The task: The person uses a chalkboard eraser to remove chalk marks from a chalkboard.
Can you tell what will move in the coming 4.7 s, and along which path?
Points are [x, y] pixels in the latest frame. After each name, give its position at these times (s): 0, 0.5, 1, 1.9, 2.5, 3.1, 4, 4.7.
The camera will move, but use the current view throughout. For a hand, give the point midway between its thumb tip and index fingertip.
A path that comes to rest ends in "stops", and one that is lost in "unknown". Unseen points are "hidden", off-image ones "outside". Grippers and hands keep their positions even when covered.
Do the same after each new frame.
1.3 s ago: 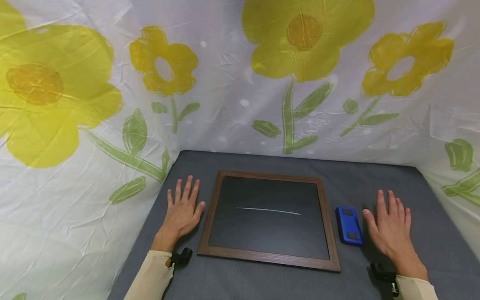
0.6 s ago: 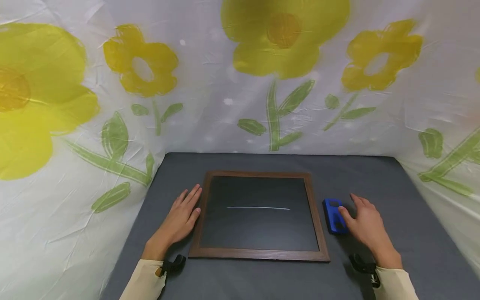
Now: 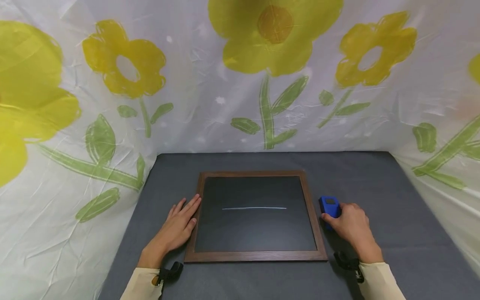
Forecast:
blue chalkboard eraser: [331, 212] [331, 210] [312, 205] [298, 208] [282, 207] [256, 207] [223, 209] [216, 209]
right hand: [326, 210] [326, 207] [306, 206] [294, 209] [276, 206] [249, 205] [213, 206] [207, 206]

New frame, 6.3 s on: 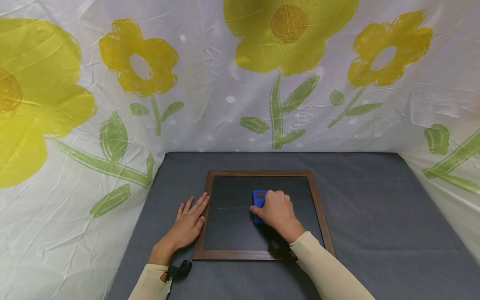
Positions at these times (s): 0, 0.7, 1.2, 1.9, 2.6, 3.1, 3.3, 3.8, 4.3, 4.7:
blue chalkboard eraser: [263, 207] [282, 206] [295, 207] [307, 207] [303, 207] [288, 207] [280, 207] [266, 208] [254, 207] [247, 208]
right hand: [254, 204] [275, 205] [288, 204] [302, 205] [297, 205] [281, 205] [272, 205] [257, 204] [244, 204] [236, 205]

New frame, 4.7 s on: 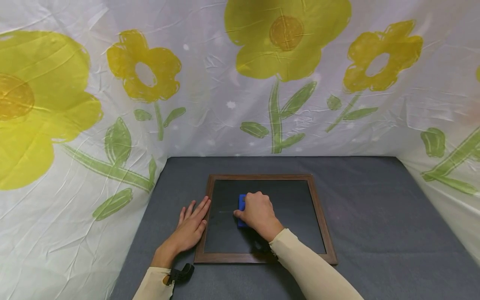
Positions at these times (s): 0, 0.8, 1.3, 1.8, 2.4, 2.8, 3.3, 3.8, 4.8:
blue chalkboard eraser: [247, 211] [232, 212] [229, 213] [229, 212] [238, 212] [249, 212] [264, 211] [275, 210] [293, 211]
right hand: [237, 208] [222, 208] [219, 209] [219, 209] [228, 209] [240, 208] [255, 207] [268, 207] [287, 208]

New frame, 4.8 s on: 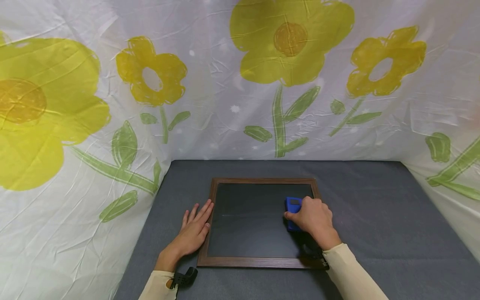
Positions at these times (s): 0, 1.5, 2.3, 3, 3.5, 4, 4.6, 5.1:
blue chalkboard eraser: [296, 214] [309, 215] [283, 215] [266, 215] [254, 215] [245, 215] [234, 215] [232, 216]
right hand: [290, 212] [303, 212] [276, 211] [257, 211] [244, 211] [235, 211] [224, 211] [223, 211]

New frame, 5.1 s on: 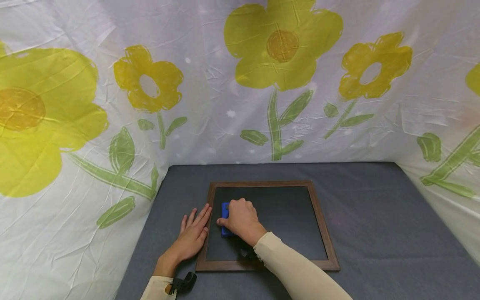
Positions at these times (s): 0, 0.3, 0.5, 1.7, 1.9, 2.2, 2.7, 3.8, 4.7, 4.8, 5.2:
blue chalkboard eraser: [230, 219] [230, 219] [231, 219] [253, 218] [259, 218] [267, 217] [278, 217] [296, 216] [301, 216] [301, 216] [296, 215]
right hand: [221, 215] [221, 215] [221, 214] [244, 214] [249, 214] [258, 213] [271, 214] [289, 213] [295, 214] [295, 214] [289, 212]

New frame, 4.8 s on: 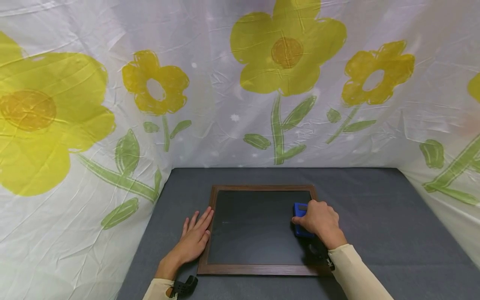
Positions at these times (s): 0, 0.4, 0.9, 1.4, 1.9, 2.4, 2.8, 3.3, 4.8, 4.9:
blue chalkboard eraser: [304, 220] [298, 219] [288, 219] [276, 220] [261, 221] [251, 221] [244, 222] [238, 222] [246, 222] [250, 221]
right hand: [297, 218] [291, 216] [280, 216] [267, 216] [252, 216] [242, 216] [235, 216] [228, 217] [238, 217] [241, 217]

